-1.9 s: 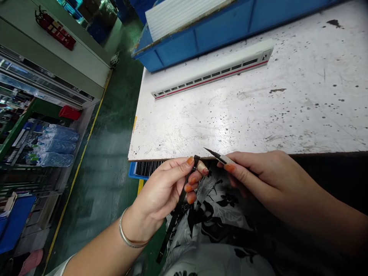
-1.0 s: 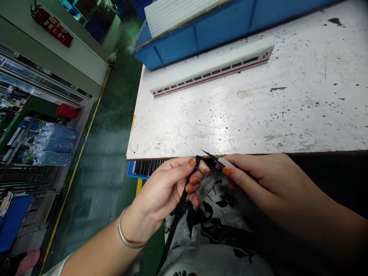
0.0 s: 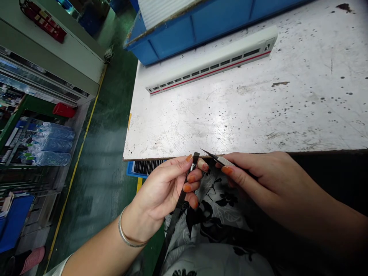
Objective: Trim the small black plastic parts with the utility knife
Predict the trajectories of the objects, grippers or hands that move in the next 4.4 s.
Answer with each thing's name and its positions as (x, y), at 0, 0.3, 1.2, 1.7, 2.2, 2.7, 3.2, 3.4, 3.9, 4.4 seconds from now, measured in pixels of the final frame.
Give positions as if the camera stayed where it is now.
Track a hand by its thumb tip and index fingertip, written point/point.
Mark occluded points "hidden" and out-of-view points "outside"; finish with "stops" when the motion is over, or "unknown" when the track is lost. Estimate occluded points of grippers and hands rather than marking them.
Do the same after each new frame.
long black plastic strip: (179, 207) (178, 205) (201, 162) stops
utility knife: (224, 162) (224, 162) (212, 162) (207, 162) stops
left hand: (191, 158)/(206, 167) (191, 153)/(206, 166) (201, 162)/(206, 173) (201, 162)/(203, 177) (201, 162)/(205, 175) (200, 162)/(208, 171) (201, 161)/(206, 172) (200, 160)/(207, 171) (200, 161)/(209, 169) (200, 161)/(205, 174)

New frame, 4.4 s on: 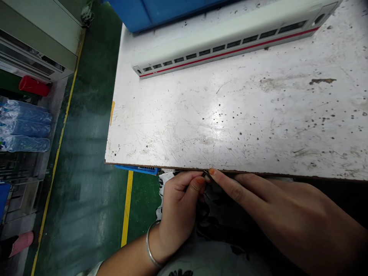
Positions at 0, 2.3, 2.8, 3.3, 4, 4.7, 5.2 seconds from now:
long black plastic strip: (203, 176) (203, 175) (164, 243) outside outside outside outside
utility knife: (211, 178) hidden hidden (233, 191) (255, 201) (262, 226) (255, 227)
left hand: (203, 174)/(208, 191) (203, 175)/(207, 193) (196, 179)/(208, 198) (196, 193)/(214, 221) (211, 202)/(230, 234) (243, 229)/(241, 249) (252, 236)/(229, 249)

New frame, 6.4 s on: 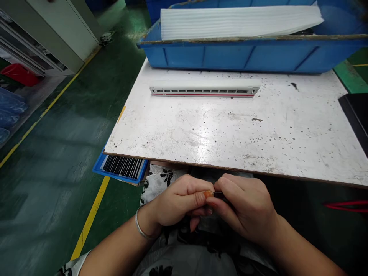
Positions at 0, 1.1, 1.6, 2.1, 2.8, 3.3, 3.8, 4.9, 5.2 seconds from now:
long black plastic strip: (184, 222) (188, 223) (190, 222) (190, 228) (189, 226) (189, 223) (180, 210) (178, 222) (178, 220)
utility knife: (220, 195) (224, 196) (220, 195) (227, 197) (223, 198) (221, 199) (250, 176) (248, 165) (246, 166)
left hand: (217, 195)/(201, 211) (219, 193)/(204, 212) (221, 194)/(203, 210) (219, 197)/(205, 216) (219, 196)/(204, 215) (219, 192)/(206, 214) (207, 169)/(220, 180) (199, 169)/(222, 177) (198, 168)/(221, 175)
right hand: (209, 198)/(219, 202) (210, 200)/(223, 203) (213, 202)/(227, 211) (213, 203)/(225, 200) (213, 204)/(228, 208) (213, 209)/(230, 213) (221, 173)/(224, 167) (229, 152)/(230, 167) (226, 154)/(226, 168)

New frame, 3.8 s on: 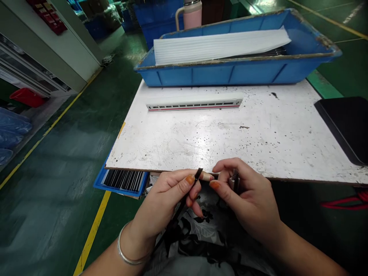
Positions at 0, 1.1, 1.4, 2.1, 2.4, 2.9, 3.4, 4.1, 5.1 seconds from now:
long black plastic strip: (175, 217) (173, 228) (173, 226) (172, 224) (171, 223) (173, 211) (181, 202) (188, 181) (189, 179)
utility knife: (236, 181) (232, 172) (230, 172) (227, 172) (226, 173) (219, 187) (207, 183) (201, 183) (198, 179)
left hand: (198, 177)/(211, 186) (191, 177)/(210, 183) (190, 177)/(209, 182) (190, 176)/(208, 181) (190, 177)/(205, 180) (191, 181)/(196, 185) (189, 180)/(194, 185) (188, 179)/(195, 183) (188, 179)/(189, 191)
right hand: (211, 180)/(213, 174) (215, 161)/(218, 174) (213, 163)/(215, 175) (210, 165)/(212, 177) (208, 168)/(209, 176) (217, 190)/(211, 188) (210, 189)/(209, 197) (215, 194)/(204, 195) (218, 200)/(209, 201)

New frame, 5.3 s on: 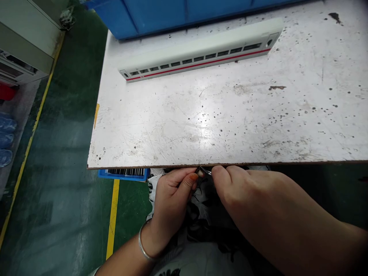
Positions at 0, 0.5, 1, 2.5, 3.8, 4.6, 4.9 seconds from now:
long black plastic strip: (196, 172) (196, 172) (196, 172) (195, 173) (184, 238) (182, 242) (180, 244)
utility knife: (210, 173) (210, 173) (210, 173) (209, 174) (245, 186) (241, 190) (239, 191)
left hand: (196, 173)/(198, 190) (196, 172)/(201, 184) (195, 172)/(196, 190) (198, 171)/(200, 188) (195, 183)/(208, 202) (192, 184)/(205, 203) (191, 185)/(201, 203)
right hand: (237, 200)/(227, 202) (237, 197)/(225, 199) (237, 194)/(223, 200) (233, 188)/(223, 194) (227, 184)/(224, 194) (225, 186)/(217, 188) (223, 188)/(216, 193)

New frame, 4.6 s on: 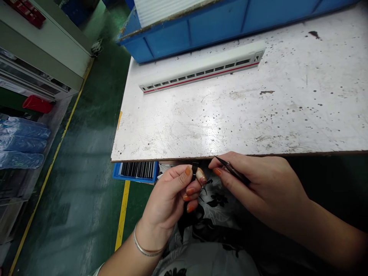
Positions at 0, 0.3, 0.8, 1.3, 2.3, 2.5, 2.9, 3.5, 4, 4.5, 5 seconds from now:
long black plastic strip: (185, 209) (183, 210) (184, 209) (184, 201) (187, 195) (187, 194) (187, 195) (181, 207) (183, 207) stops
utility knife: (233, 171) (231, 172) (230, 173) (229, 175) (217, 164) (216, 165) (216, 164) (222, 165) (224, 163) (223, 163) (219, 167)
left hand: (194, 167)/(203, 181) (192, 168)/(201, 181) (193, 168)/(203, 181) (200, 166)/(206, 172) (200, 163)/(207, 167) (199, 163)/(207, 166) (200, 162)/(206, 169) (197, 162)/(205, 171) (196, 165)/(206, 179) stops
right hand: (220, 169)/(214, 171) (218, 170)/(213, 175) (217, 170)/(216, 176) (232, 181)/(222, 181) (214, 168)/(232, 182) (218, 169)/(232, 184) (215, 170)/(230, 183) (218, 169)/(235, 182) (221, 165)/(238, 183) (220, 166)/(236, 183) (216, 170)/(230, 185)

